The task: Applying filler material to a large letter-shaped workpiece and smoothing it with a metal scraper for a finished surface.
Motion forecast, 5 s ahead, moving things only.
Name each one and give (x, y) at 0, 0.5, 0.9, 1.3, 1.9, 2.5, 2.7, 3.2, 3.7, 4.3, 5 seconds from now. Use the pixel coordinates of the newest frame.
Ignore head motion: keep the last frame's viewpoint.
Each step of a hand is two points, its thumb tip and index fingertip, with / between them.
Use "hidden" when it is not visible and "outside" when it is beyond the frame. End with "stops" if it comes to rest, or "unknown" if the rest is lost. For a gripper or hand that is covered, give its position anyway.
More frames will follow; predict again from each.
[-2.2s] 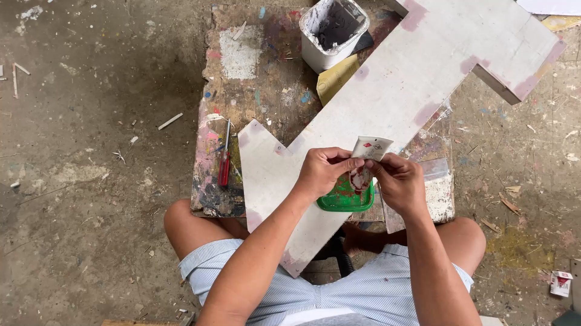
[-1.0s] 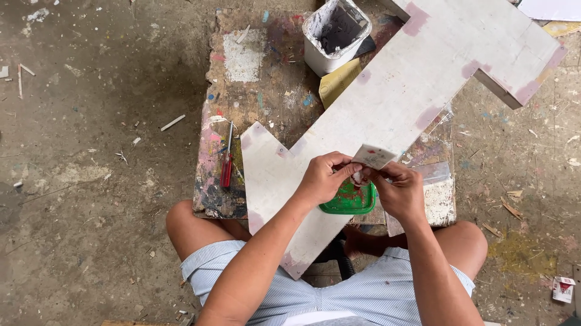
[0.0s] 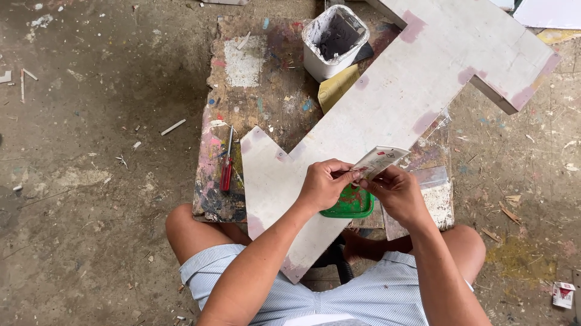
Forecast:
white hardener tube: (375, 163) (374, 163) (370, 167) (369, 178) (372, 176) (365, 199) (363, 200) (368, 200) (369, 203) (382, 157) (344, 150)
left hand: (360, 173)/(357, 170) (357, 173)/(356, 171) (354, 172)/(353, 172) (351, 174)/(352, 173) (355, 191)/(353, 180) (347, 188)/(351, 187) (345, 187)/(349, 189) (347, 184)/(353, 189) (351, 178)/(358, 187) (360, 173)/(360, 170) (334, 170)/(334, 163)
right hand: (361, 183)/(363, 171) (355, 188)/(357, 174) (356, 186)/(363, 179) (351, 182)/(360, 180) (359, 190)/(355, 184) (360, 200)/(352, 189) (359, 198)/(353, 190) (365, 196)/(359, 190) (366, 189)/(365, 186) (362, 194)/(363, 182) (422, 164)/(418, 160)

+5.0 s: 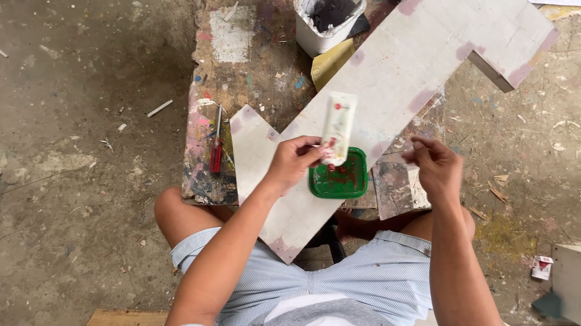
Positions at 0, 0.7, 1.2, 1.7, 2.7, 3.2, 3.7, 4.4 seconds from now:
white hardener tube: (338, 129) (287, 139) (302, 133) (320, 150) (436, 162) (401, 163) (320, 192) (294, 177)
wide metal scraper blade: (396, 190) (396, 190) (394, 189) (394, 204) (434, 234) (413, 256) (333, 264) (337, 209)
left hand: (327, 149)/(327, 142) (284, 162)/(284, 154) (305, 155)/(301, 148) (315, 176)/(315, 167) (299, 171)/(289, 178) (328, 236)/(329, 215) (304, 166)/(304, 155) (276, 158)/(275, 154)
right hand: (416, 143)/(413, 138) (381, 159)/(384, 146) (375, 190)/(414, 160) (403, 169)/(384, 182) (444, 161)/(432, 171) (408, 161)/(409, 187) (320, 188)/(317, 212) (352, 160)/(352, 161)

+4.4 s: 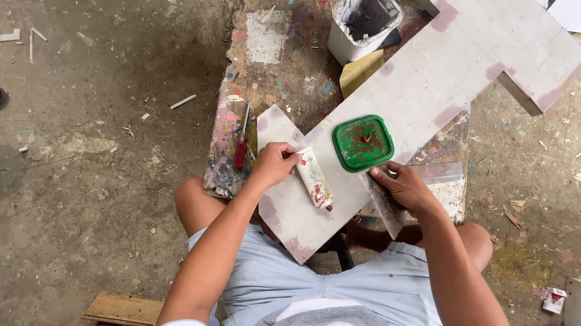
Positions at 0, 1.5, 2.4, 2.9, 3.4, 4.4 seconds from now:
wide metal scraper blade: (383, 203) (338, 166) (333, 153) (361, 173) (331, 158) (338, 165)
right hand: (374, 167)/(373, 169) (318, 188)/(303, 170) (312, 170)/(301, 163) (359, 188)/(346, 168) (316, 178)/(298, 164) (312, 174)/(305, 175)

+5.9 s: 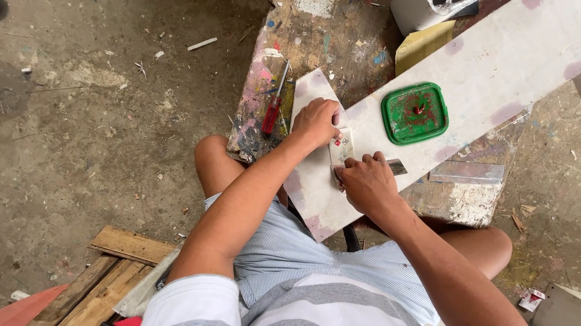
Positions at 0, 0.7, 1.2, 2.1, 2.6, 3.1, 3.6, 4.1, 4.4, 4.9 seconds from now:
white hardener tube: (342, 156) (342, 160) (343, 153) (339, 152) (343, 162) (345, 148) (376, 142) (417, 144) (429, 128) (442, 122)
green plastic lid: (414, 113) (414, 113) (414, 113) (414, 113) (414, 113) (414, 113) (408, 126) (444, 163) stops
wide metal scraper blade: (386, 168) (383, 168) (410, 171) (386, 175) (474, 153) (506, 131) (514, 133) stops
left hand: (339, 137)/(335, 126) (337, 139)/(333, 134) (339, 135)/(333, 129) (335, 136)/(331, 132) (337, 137)/(337, 130) (335, 116)/(332, 112) (376, 103)/(375, 96) (440, 115)/(434, 111) (421, 131)/(415, 127) (430, 135)/(418, 135)
right hand: (353, 182)/(344, 177) (367, 173)/(346, 164) (355, 182)/(349, 176) (340, 188)/(336, 190) (439, 155)/(409, 139) (472, 126)/(475, 114) (431, 127)/(431, 113) (419, 140)/(410, 140) (446, 130)/(432, 122) (432, 135)/(430, 127)

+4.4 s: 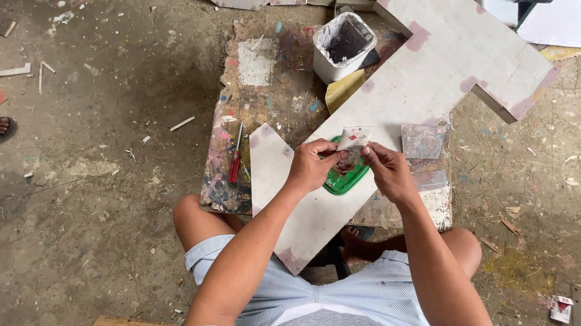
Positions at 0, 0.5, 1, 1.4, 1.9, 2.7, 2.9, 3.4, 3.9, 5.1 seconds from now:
white hardener tube: (350, 149) (359, 143) (358, 142) (361, 136) (362, 142) (352, 139) (353, 145) (359, 161) (360, 164) (326, 124)
left hand: (347, 153)/(344, 151) (353, 154)/(346, 157) (352, 149)/(345, 154) (353, 149)/(346, 156) (353, 152)/(351, 159) (346, 147)/(340, 152) (344, 148)/(342, 150) (342, 160)/(345, 153) (343, 156)/(349, 153) (339, 151)/(331, 151)
right hand: (359, 148)/(350, 144) (355, 154)/(352, 149) (356, 148)/(353, 142) (359, 147)/(354, 144) (360, 152)/(359, 149) (349, 159)/(349, 147) (348, 156)/(350, 150) (353, 161)/(351, 154) (356, 164)/(357, 156) (363, 182)/(358, 182)

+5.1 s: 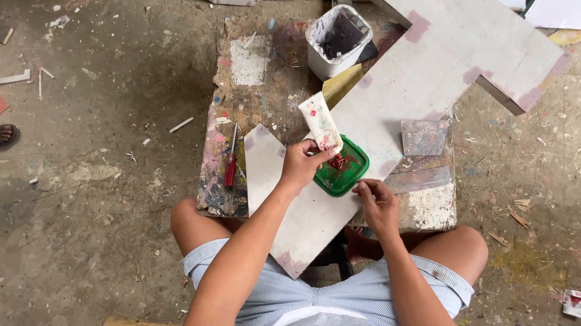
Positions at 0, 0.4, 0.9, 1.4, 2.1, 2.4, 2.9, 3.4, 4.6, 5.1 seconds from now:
white hardener tube: (321, 124) (297, 132) (296, 135) (279, 104) (260, 74) stops
large white letter-shaped workpiece: (394, 105) (394, 105) (394, 105) (394, 105) (394, 105) (394, 105) (394, 105) (394, 105) (391, 96) (396, 93)
left hand: (336, 152)/(328, 152) (319, 151)/(311, 154) (307, 147)/(302, 154) (287, 113)/(284, 112) (249, 130)/(251, 133) (254, 196)/(252, 198) (250, 189)/(250, 185) (285, 269)/(269, 232) (271, 234)/(253, 255) (316, 225)/(300, 240)
right hand: (362, 183)/(356, 183) (367, 183)/(360, 195) (358, 184)/(356, 190) (356, 186)/(352, 186) (354, 187)/(352, 188) (371, 188)/(366, 202) (354, 191)/(360, 190) (349, 187)/(353, 182) (343, 193)/(344, 207) (400, 159)/(419, 120)

